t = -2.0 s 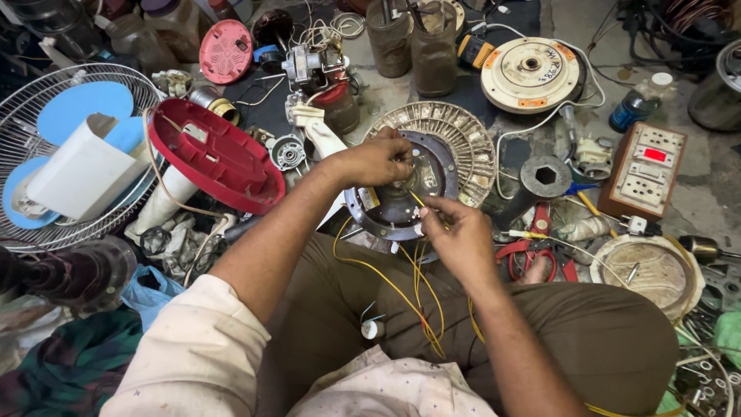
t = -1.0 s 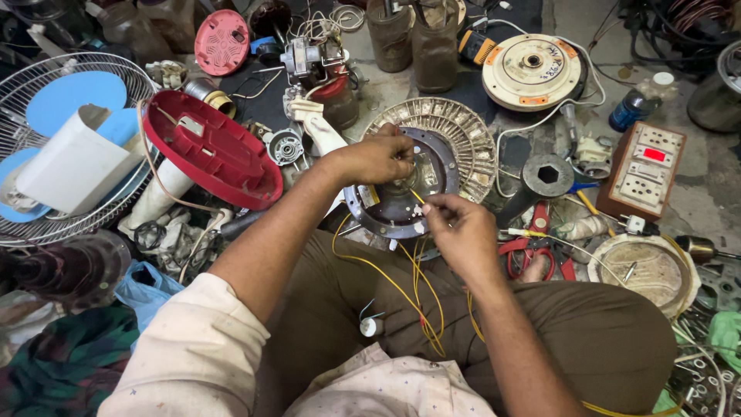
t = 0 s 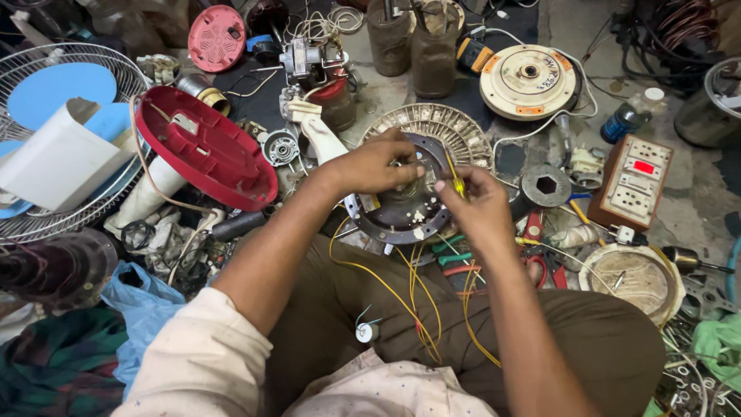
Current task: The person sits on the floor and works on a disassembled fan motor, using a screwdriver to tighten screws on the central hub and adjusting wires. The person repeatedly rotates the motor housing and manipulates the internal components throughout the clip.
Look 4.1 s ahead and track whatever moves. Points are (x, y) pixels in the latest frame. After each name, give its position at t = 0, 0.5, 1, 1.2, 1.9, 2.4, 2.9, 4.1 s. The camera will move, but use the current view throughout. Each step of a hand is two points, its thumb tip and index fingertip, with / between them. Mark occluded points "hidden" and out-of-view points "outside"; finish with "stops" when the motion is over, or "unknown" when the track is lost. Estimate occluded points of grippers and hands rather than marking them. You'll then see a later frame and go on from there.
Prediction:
yellow-handled screwdriver: (456, 181) (428, 171) (422, 178) (426, 179) (435, 178) (428, 180) stops
left hand: (417, 176)/(411, 164) (403, 198)/(378, 149) (390, 200)/(384, 151) (391, 200)/(386, 152) (395, 216)/(382, 195) (397, 215)/(393, 210) (393, 216)/(391, 209) (383, 200)/(378, 153)
right hand: (439, 185)/(443, 174) (414, 181)/(413, 172) (404, 189)/(404, 180) (407, 188)/(407, 181) (418, 189)/(418, 181) (412, 198)/(412, 187) (408, 195)/(411, 186) (407, 184)/(413, 178)

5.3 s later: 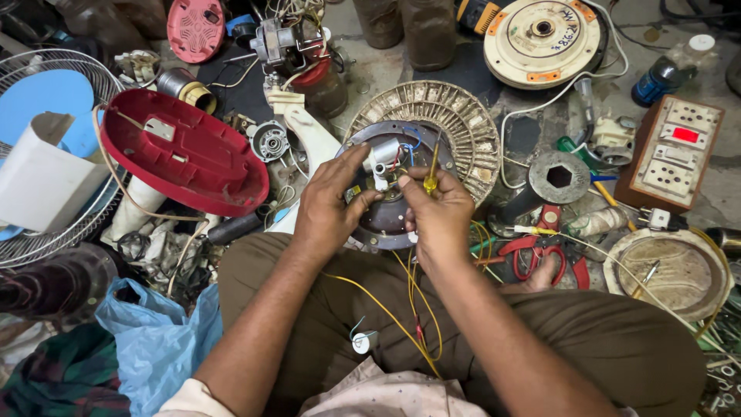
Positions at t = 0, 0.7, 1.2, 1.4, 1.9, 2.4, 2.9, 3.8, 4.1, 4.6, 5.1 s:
yellow-handled screwdriver: (431, 178) (421, 179) (419, 180) (415, 179) (427, 177) (424, 182) (428, 182) (421, 181) (420, 180) (413, 188) (414, 188)
left hand: (377, 198)/(364, 146) (374, 198)/(363, 147) (379, 197)/(366, 145) (378, 198)/(365, 144) (390, 218)/(378, 202) (394, 211)/(385, 210) (372, 204)/(357, 186) (376, 194)/(369, 138) stops
right hand: (404, 179)/(411, 174) (398, 184)/(400, 177) (400, 182)/(404, 179) (397, 183)/(401, 180) (408, 189)/(409, 185) (404, 194)/(405, 187) (405, 189)/(410, 181) (403, 183)/(408, 178) (402, 182)/(408, 179) (397, 189)/(402, 182) (395, 188)/(402, 180)

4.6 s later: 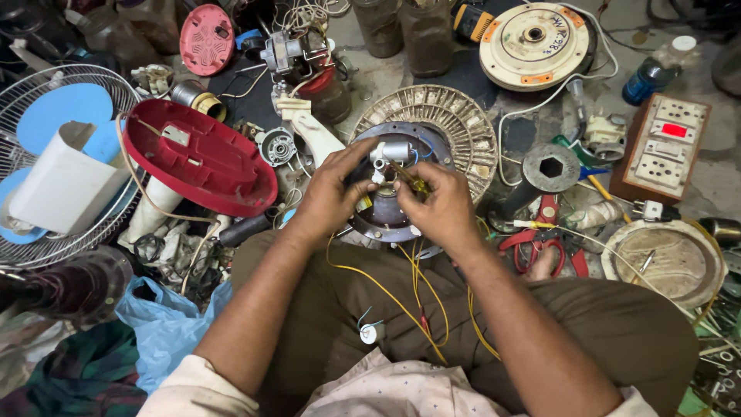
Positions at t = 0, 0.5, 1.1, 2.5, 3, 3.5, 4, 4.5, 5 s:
yellow-handled screwdriver: (416, 184) (417, 184) (423, 184) (417, 177) (420, 177) (418, 179) (432, 177) stops
left hand: (374, 189)/(372, 138) (377, 192)/(373, 140) (380, 190)/(376, 138) (382, 188)/(374, 139) (381, 188)/(372, 139) (383, 191)/(373, 141) (397, 202)/(390, 186) (398, 200)/(396, 210) (400, 200)/(395, 204)
right hand: (400, 185)/(405, 179) (399, 184)/(405, 177) (402, 183)/(404, 176) (400, 180)/(403, 176) (403, 181)/(402, 174) (406, 186)/(407, 180) (413, 189)/(413, 181) stops

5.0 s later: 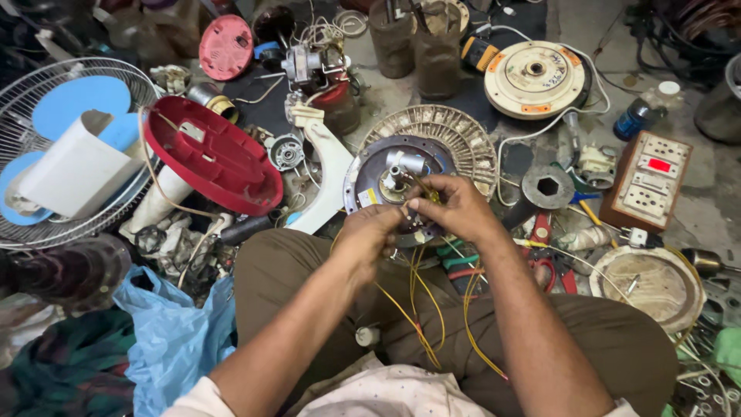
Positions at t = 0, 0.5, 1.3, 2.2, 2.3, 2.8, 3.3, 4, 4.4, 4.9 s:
yellow-handled screwdriver: (432, 195) (433, 194) (429, 195) (421, 194) (424, 194) (424, 192) (424, 190) (433, 178) (432, 180) (434, 236)
left hand: (402, 210)/(397, 214) (376, 201)/(365, 171) (384, 201)/(394, 148) (383, 201)/(392, 150) (384, 201)/(392, 150) (384, 201)/(391, 151) (386, 201)/(392, 151) (392, 206)/(415, 167) (390, 205)/(421, 173) (392, 213)/(415, 175)
right hand: (412, 205)/(410, 197) (411, 201)/(411, 194) (409, 194)/(415, 192) (406, 197)/(408, 191) (406, 196)/(409, 188) (406, 195)/(410, 190) (405, 196)/(407, 194) (407, 187)/(421, 159) (407, 186)/(422, 159) (428, 237)/(431, 218)

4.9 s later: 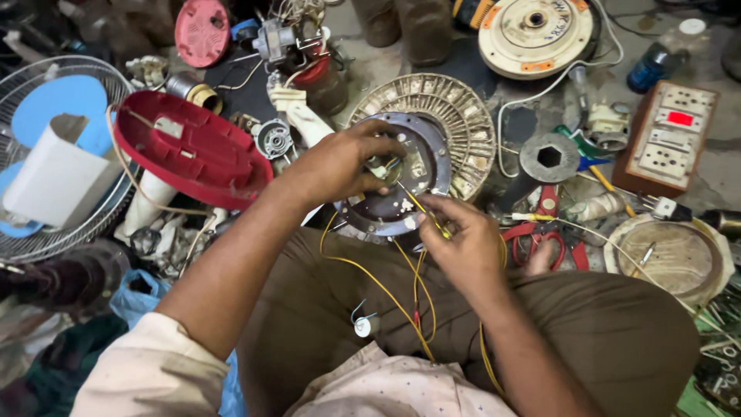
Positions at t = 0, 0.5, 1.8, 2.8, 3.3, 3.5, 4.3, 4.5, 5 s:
yellow-handled screwdriver: (430, 217) (418, 210) (412, 200) (413, 195) (414, 198) (417, 199) (414, 199) (415, 199) (517, 261)
dark round fan motor with central hub: (391, 175) (391, 174) (391, 175) (391, 174) (390, 174) (390, 174) (391, 175) (393, 173) (411, 153)
left hand: (383, 195)/(404, 153) (388, 193)/(403, 151) (387, 190)/(401, 153) (387, 186)/(401, 154) (387, 188)/(401, 153) (391, 189)/(402, 154) (386, 191)/(400, 157) (388, 188)/(399, 156) (423, 171)/(434, 147)
right hand: (423, 219)/(425, 197) (411, 214)/(416, 193) (414, 202)/(413, 191) (416, 199)/(413, 200) (414, 204)/(415, 198) (419, 203)/(420, 194) (416, 209)/(418, 194) (417, 205)/(419, 191) (500, 267)/(512, 246)

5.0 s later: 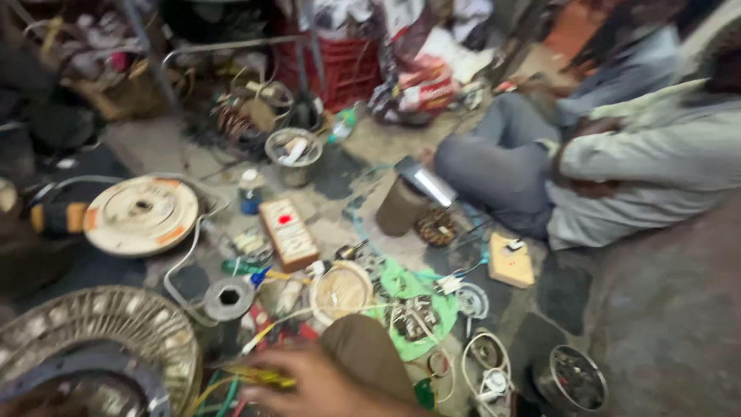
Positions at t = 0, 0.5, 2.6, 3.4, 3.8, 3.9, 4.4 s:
yellow-handled screwdriver: (266, 378) (730, 253) hidden hidden hidden hidden hidden
dark round fan motor with central hub: (81, 392) (101, 367) outside outside (79, 415) outside outside
left hand: (114, 395)/(109, 363) (112, 387)/(105, 359) (96, 416)/(84, 378) outside/(84, 373) outside/(86, 372) outside/(85, 372) outside/(88, 379)
right hand: (259, 396)/(254, 372) (721, 224)/(697, 199) (278, 296)/(259, 262) (234, 313)/(215, 277) (249, 282)/(231, 243) (242, 275)/(224, 235) (291, 288)/(284, 245)

